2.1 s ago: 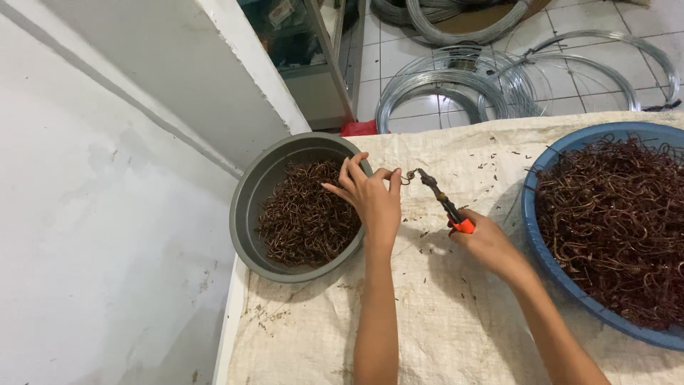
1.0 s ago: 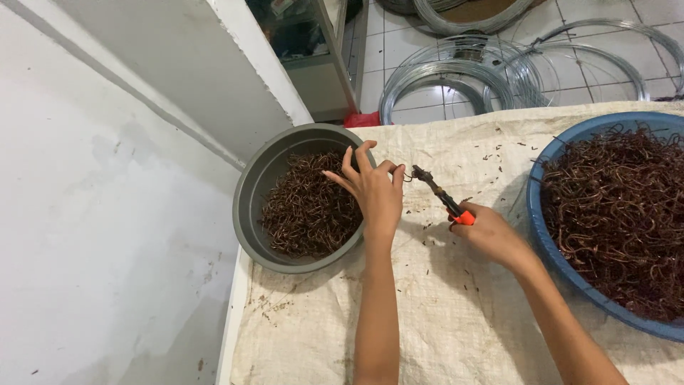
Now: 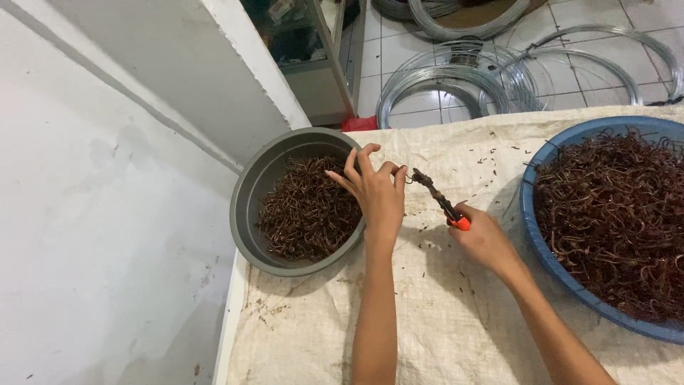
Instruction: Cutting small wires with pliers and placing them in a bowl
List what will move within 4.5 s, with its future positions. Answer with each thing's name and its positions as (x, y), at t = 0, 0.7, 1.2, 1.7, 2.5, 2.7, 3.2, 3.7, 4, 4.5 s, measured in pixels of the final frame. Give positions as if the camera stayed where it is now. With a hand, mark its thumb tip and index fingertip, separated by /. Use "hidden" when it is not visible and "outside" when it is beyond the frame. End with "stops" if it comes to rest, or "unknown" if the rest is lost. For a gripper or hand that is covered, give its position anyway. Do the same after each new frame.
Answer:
black and orange cutting pliers: (447, 206) (447, 203) (449, 203) (448, 203) (450, 211) (459, 211) (444, 221) stops
small bent brown wire piece: (408, 178) (408, 177) (408, 177) (407, 174) (398, 193) (399, 193) (406, 190) hidden hidden hidden
left hand: (406, 165)/(397, 175) (405, 166)/(397, 175) (405, 166)/(398, 174) (405, 163)/(396, 169) (404, 186)/(394, 186) (399, 183)/(390, 183) (401, 180)/(389, 183) (592, 172)/(561, 158) (459, 192)/(443, 172) (321, 220)/(312, 214)
right hand: (449, 229)/(450, 220) (450, 229)/(450, 223) (451, 231)/(450, 225) (447, 225)/(449, 219) (460, 230)/(463, 217) (465, 230)/(472, 217) (424, 234)/(438, 204) (445, 237)/(445, 227) (437, 240)/(439, 222) (351, 220)/(346, 207)

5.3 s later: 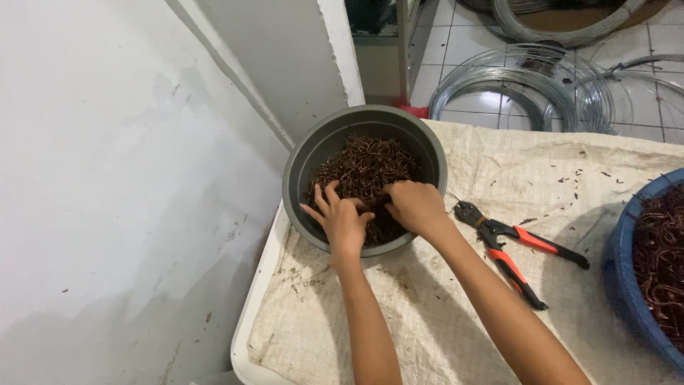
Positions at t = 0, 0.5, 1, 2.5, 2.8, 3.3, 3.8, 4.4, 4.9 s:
left hand: (375, 212)/(364, 209) (369, 198)/(364, 199) (355, 193)/(351, 193) (366, 188)/(362, 191) (368, 189)/(362, 192) (367, 192)/(360, 193) (373, 190)/(369, 184) (373, 190)/(372, 190) (381, 193)/(376, 191)
right hand: (391, 206)/(393, 199) (389, 188)/(392, 182) (398, 171)/(399, 171) (395, 174)/(398, 176) (398, 173)/(401, 176) (400, 171)/(402, 171) (401, 170)/(402, 169) (396, 172)/(397, 160) (395, 178)/(397, 175)

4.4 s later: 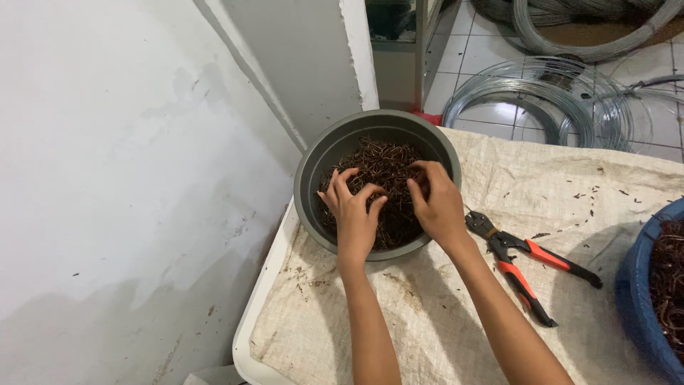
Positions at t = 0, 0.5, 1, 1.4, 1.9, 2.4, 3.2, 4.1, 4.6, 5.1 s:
black and orange cutting pliers: (512, 250) (512, 250) (512, 250) (512, 250) (512, 250) (513, 252) (510, 242) (527, 234) (531, 231) (525, 236)
small bent brown wire piece: hidden hidden hidden hidden (479, 201) (507, 210) (500, 208) (471, 198) (494, 197) (502, 202)
left hand: (386, 195)/(384, 195) (394, 198)/(388, 196) (389, 200)/(386, 199) (381, 202)/(377, 201) (469, 205)/(464, 203) (490, 216)/(485, 212) (485, 215)/(478, 213) (456, 202)/(451, 201) (479, 201)/(474, 199) (486, 201)/(481, 202)
right hand: (410, 178)/(411, 167) (408, 184)/(410, 181) (408, 182)/(410, 180) (403, 190)/(403, 187) (495, 195)/(493, 193) (515, 315)/(550, 248) (518, 283)/(552, 241) (526, 270)/(533, 243) (527, 257)/(532, 256) (534, 269)/(543, 250)

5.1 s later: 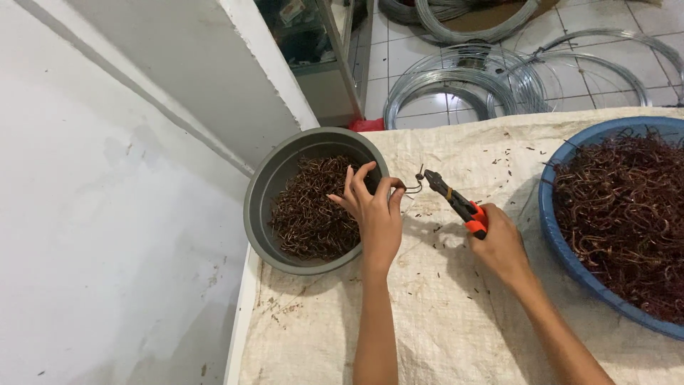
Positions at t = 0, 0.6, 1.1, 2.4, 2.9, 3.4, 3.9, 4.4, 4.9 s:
small bent brown wire piece: (417, 183) (416, 183) (418, 177) (421, 176) (419, 166) (412, 162) (427, 167) (432, 172) (434, 172)
left hand: (404, 186)/(401, 188) (405, 187)/(400, 188) (416, 185)/(410, 172) (420, 177)/(413, 172) (413, 158)/(408, 156) (409, 159)/(403, 166) (423, 172)/(416, 179) (432, 175)/(423, 180) (434, 174)/(425, 179)
right hand: (472, 234)/(476, 214) (467, 231)/(470, 215) (466, 238)/(464, 224) (466, 240)/(462, 221) (467, 243)/(462, 222) (468, 240)/(463, 219) (472, 239)/(467, 219) stops

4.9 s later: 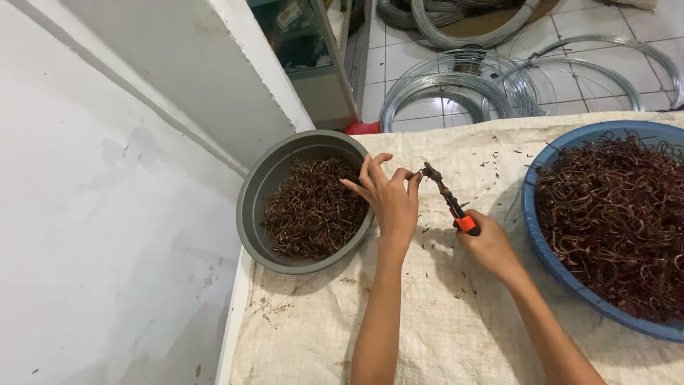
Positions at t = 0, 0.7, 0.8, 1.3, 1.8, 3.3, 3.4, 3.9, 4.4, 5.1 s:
left hand: (420, 175)/(411, 181) (416, 173)/(411, 177) (418, 173)/(413, 176) (423, 171)/(418, 174) (426, 168)/(420, 170) (425, 170)/(421, 170) (427, 170)/(423, 169) (420, 171)/(415, 169) stops

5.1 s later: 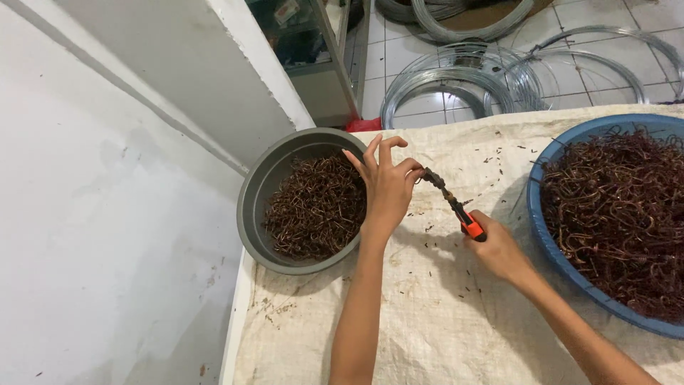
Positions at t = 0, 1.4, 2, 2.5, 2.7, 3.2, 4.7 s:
black and orange cutting pliers: (457, 207) (466, 223) (468, 225) (467, 212) (446, 222) (452, 229) (452, 229)
small bent brown wire piece: (421, 176) (428, 198) (427, 202) (405, 188) (399, 191) (442, 202) hidden
left hand: (424, 173)/(417, 174) (432, 197)/(424, 195) (429, 201)/(422, 197) (398, 192)/(390, 187) (393, 185)/(385, 184) (446, 201)/(438, 196) (296, 216)/(287, 218)
right hand: (463, 246)/(461, 233) (476, 258)/(482, 262) (474, 256)/(480, 254) (474, 255)/(482, 245) (451, 253)/(474, 219) (446, 210)/(440, 201) (323, 206)/(321, 202)

